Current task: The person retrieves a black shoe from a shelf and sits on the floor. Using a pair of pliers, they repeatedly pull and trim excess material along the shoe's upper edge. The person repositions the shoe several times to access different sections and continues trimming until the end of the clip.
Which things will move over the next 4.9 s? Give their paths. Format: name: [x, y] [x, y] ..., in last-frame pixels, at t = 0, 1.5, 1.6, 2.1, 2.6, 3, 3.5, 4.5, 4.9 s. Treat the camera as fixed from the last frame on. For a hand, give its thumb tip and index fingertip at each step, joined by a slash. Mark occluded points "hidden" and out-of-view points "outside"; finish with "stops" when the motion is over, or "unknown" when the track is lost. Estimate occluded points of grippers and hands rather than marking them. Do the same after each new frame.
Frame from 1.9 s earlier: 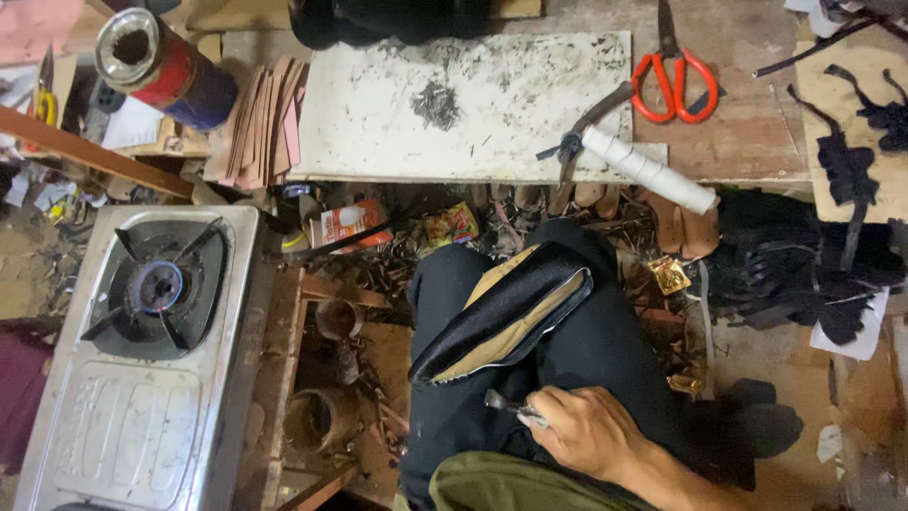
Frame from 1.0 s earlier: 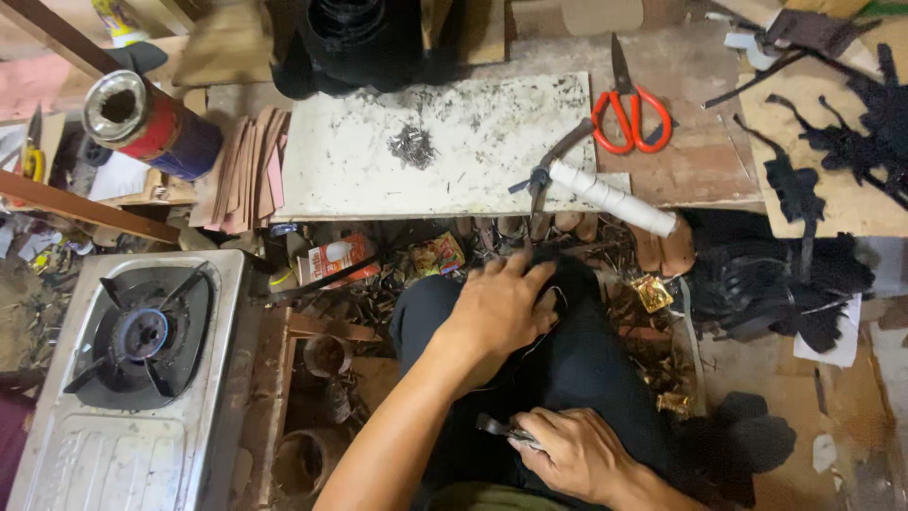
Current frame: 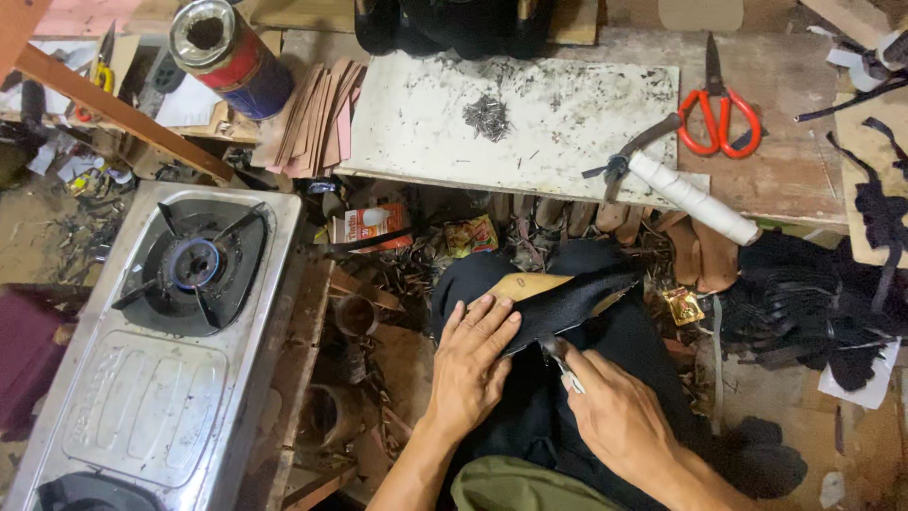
black shoe on wooden last: [546, 308] [569, 308] [574, 311] [571, 314] [566, 308] [535, 300] [550, 309] [563, 317] [558, 332]
pliers with white-wrapped handles: [566, 372] [591, 375] [604, 366] [620, 373] [599, 336] [599, 321] [550, 395] [603, 392] [600, 374]
left hand: [505, 362]/[516, 315] [547, 342]/[555, 287] [550, 342]/[558, 287] [567, 335]/[564, 279] [559, 325]/[558, 265] [472, 340]/[473, 299] [487, 372]/[497, 330] [513, 390]/[523, 345] [479, 374]/[493, 331]
right hand: [572, 388]/[562, 348] [593, 376]/[578, 366] [597, 380]/[590, 366] [612, 384]/[613, 378] [599, 345]/[606, 350] [590, 335]/[595, 339] [544, 409]/[534, 387] [598, 400]/[588, 404] [596, 393]/[585, 368]

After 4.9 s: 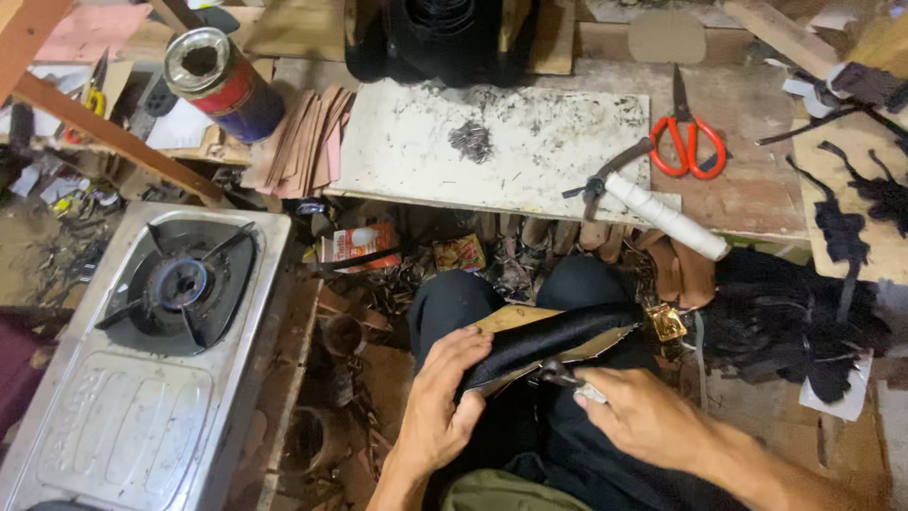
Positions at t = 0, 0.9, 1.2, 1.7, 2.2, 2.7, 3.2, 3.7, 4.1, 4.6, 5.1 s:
black shoe on wooden last: [542, 345] [581, 428] [596, 427] [293, 284] [122, 297] [291, 307] [541, 412] [547, 413] [572, 437] [571, 448] [563, 449]
pliers with white-wrapped handles: [585, 387] [559, 201] [608, 308] [613, 297] [604, 295] [586, 319] [583, 379] [610, 383] [631, 412] [625, 417] [592, 400]
left hand: [466, 388]/[480, 345] [554, 430]/[568, 380] [540, 418]/[572, 374] [339, 348]/[310, 302] [176, 351]/[87, 326] [315, 384]/[257, 328] [544, 400]/[490, 311] [556, 381]/[523, 301] [549, 359]/[570, 346] [541, 353]/[569, 358] [526, 349]/[553, 352]
right hand: [581, 406]/[570, 382] [563, 214]/[558, 192] [602, 306]/[593, 309] [610, 303]/[602, 300] [599, 302]/[593, 294] [563, 337]/[566, 304] [552, 401]/[569, 353] [597, 395]/[581, 390] [625, 424]/[617, 432] [614, 429]/[630, 445] [583, 413]/[596, 420]

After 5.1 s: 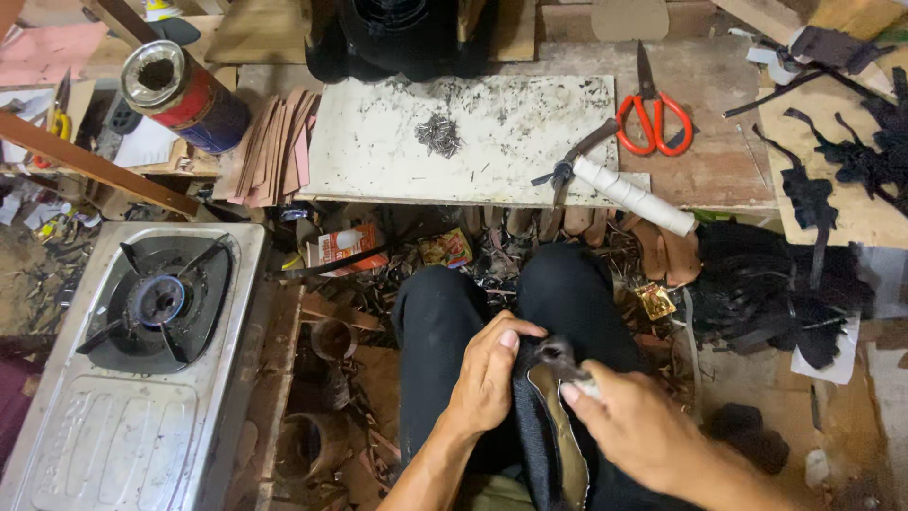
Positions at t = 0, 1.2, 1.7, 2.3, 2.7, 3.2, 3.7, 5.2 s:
black shoe on wooden last: [550, 430] [559, 413] [566, 424] [566, 433] [560, 440] [561, 446] [559, 444] [470, 323]
pliers with white-wrapped handles: [579, 380] [590, 367] [608, 362] [620, 364] [611, 377] [612, 386] [597, 403] [517, 374]
left hand: [507, 335]/[536, 335] [562, 365]/[554, 300] [572, 359]/[563, 301] [572, 363]/[573, 309] [561, 357]/[568, 324] [555, 370]/[561, 334] [537, 374]/[556, 339] [438, 331]/[446, 306]
right hand: [570, 393]/[584, 399] [625, 395]/[595, 334] [640, 392]/[605, 329] [632, 404]/[610, 343] [601, 409]/[594, 352] [600, 424]/[590, 367] [589, 436]/[583, 368] [529, 388]/[518, 398]

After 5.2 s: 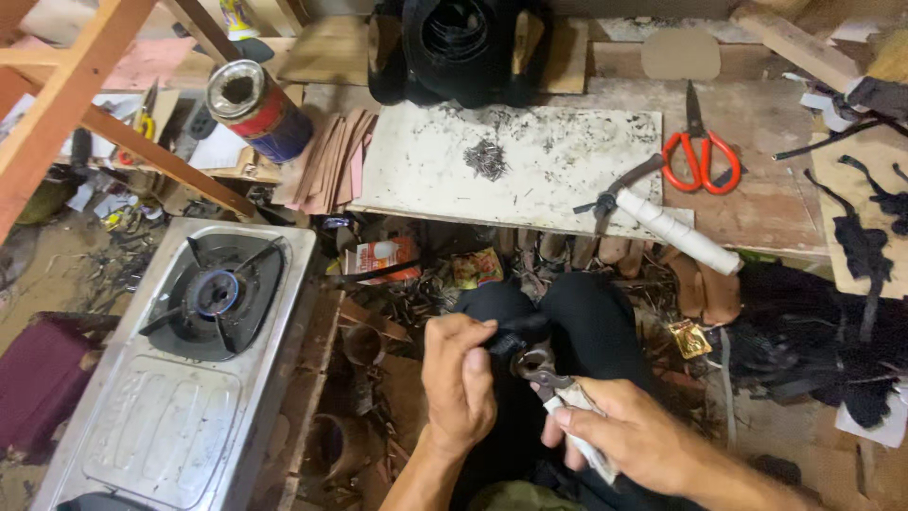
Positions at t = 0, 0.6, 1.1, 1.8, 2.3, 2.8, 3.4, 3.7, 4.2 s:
black shoe on wooden last: [511, 348] [517, 363] [513, 360] [504, 367] [557, 341] [554, 342] [549, 332] stops
pliers with white-wrapped handles: [567, 405] [573, 404] [538, 413] [538, 430] [619, 491] [634, 493] stops
hammer with white-wrapped handle: [664, 224] [664, 224] [664, 224] [664, 224] [664, 224] [664, 224] [679, 278] [571, 375] [550, 381]
left hand: [479, 353]/[488, 328] [511, 394]/[509, 361] [494, 392]/[495, 353] [469, 393]/[474, 364] [506, 391]/[485, 324] [509, 392]/[497, 338] [505, 383]/[484, 326] [509, 386]/[478, 324] [514, 380]/[479, 320]
right hand: [562, 418]/[550, 427] [591, 425]/[556, 391] [545, 439]/[527, 393] [564, 467]/[536, 405] [625, 502]/[610, 461] [643, 348]/[639, 310] [648, 308]/[658, 287] [570, 405]/[564, 367] [569, 415]/[555, 354]

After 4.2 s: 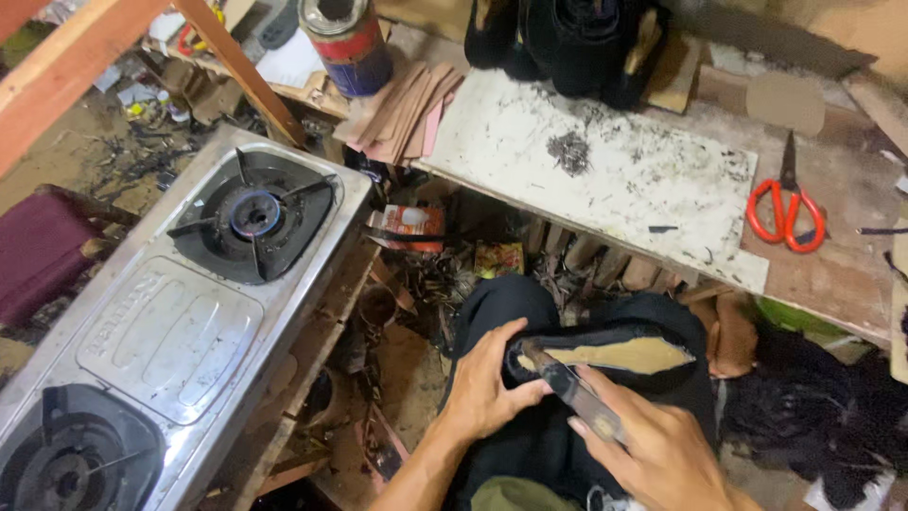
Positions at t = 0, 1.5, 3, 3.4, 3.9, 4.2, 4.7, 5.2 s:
black shoe on wooden last: [596, 355] [621, 376] [675, 406] [735, 462] outside outside outside outside
hammer with white-wrapped handle: [589, 405] [636, 418] outside [793, 473] [720, 282] stops
black ruffled strap: outside outside outside outside outside outside [894, 386] [662, 439]
left hand: [543, 393]/[520, 324] [542, 399]/[520, 334] [553, 411]/[572, 343] [579, 461]/[591, 396] outside/[613, 466] outside/[661, 489] [587, 490]/[597, 445] [629, 432]/[641, 422]
right hand: [594, 442]/[598, 379] [624, 436]/[634, 402] outside/[825, 492] [758, 474]/[759, 465] [716, 311]/[725, 263] [730, 304]/[743, 276] [851, 392]/[881, 366] [663, 453]/[649, 417]

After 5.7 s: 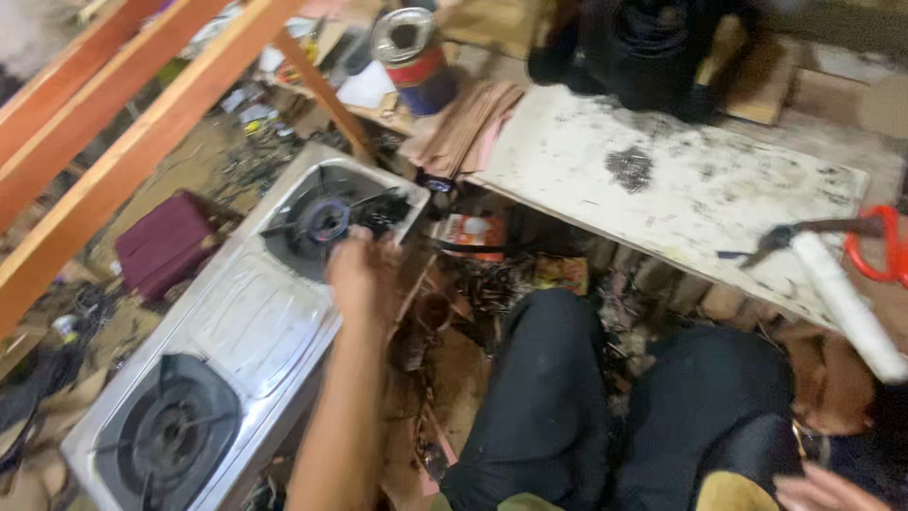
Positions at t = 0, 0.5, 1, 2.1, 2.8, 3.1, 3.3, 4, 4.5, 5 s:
black shoe on wooden last: [735, 485] [735, 485] [735, 485] [735, 485] [735, 485] [735, 485] [735, 485] [735, 485] outside outside
black ruffled strap: [372, 216] [371, 218] outside outside outside outside outside outside outside outside
left hand: [359, 227]/[369, 240] [361, 196]/[363, 203] outside [674, 488]/[670, 496] [676, 497]/[669, 504] [670, 496]/[665, 504] [670, 499]/[667, 505] [666, 499]/[666, 504] [622, 508]/outside outside
right hand: [757, 452]/[775, 409] [749, 458]/[770, 411] outside outside outside outside outside outside outside outside

